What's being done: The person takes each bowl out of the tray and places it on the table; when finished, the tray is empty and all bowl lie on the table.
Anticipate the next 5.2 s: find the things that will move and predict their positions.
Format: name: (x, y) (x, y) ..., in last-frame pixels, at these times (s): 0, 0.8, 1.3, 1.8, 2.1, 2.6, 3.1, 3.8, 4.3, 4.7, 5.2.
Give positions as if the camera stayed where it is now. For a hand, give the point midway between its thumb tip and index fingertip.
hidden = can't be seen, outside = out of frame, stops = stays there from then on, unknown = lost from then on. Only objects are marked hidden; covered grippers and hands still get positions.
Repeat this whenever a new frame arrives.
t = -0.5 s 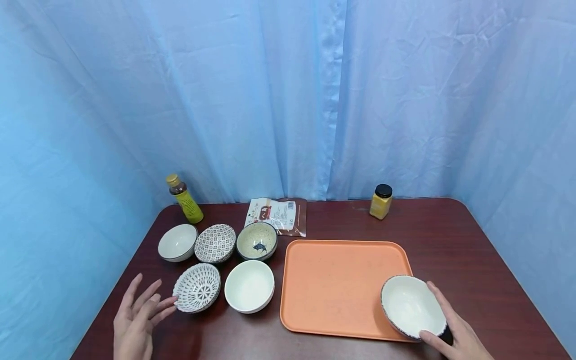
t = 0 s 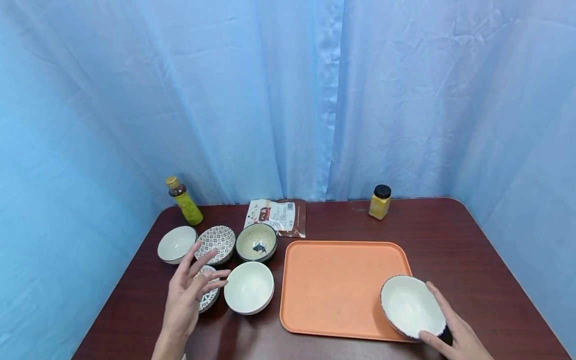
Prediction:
white bowl with dark scalloped rim: (412, 308) (413, 309) (412, 308) (413, 309) (414, 309) (413, 309) (391, 296) (347, 264) (292, 252) (250, 250) (201, 254)
left hand: (211, 253) (296, 246) (341, 254) (378, 275) (389, 284) (396, 289) (376, 279) (330, 253) (278, 245) (237, 245) (188, 250)
right hand: (424, 297) (425, 299) (424, 298) (426, 297) (430, 297) (429, 296) (424, 299) (414, 305) (413, 307) unknown

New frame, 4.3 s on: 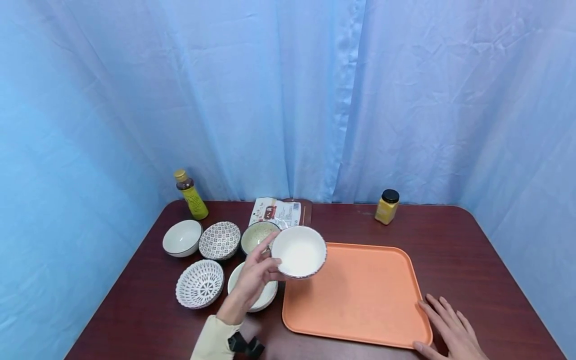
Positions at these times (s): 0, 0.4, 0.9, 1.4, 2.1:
white bowl with dark scalloped rim: (298, 252) (256, 247) (206, 248) (158, 254) (151, 275)
left hand: (284, 244) (242, 242) (194, 244) (146, 257) (139, 280)

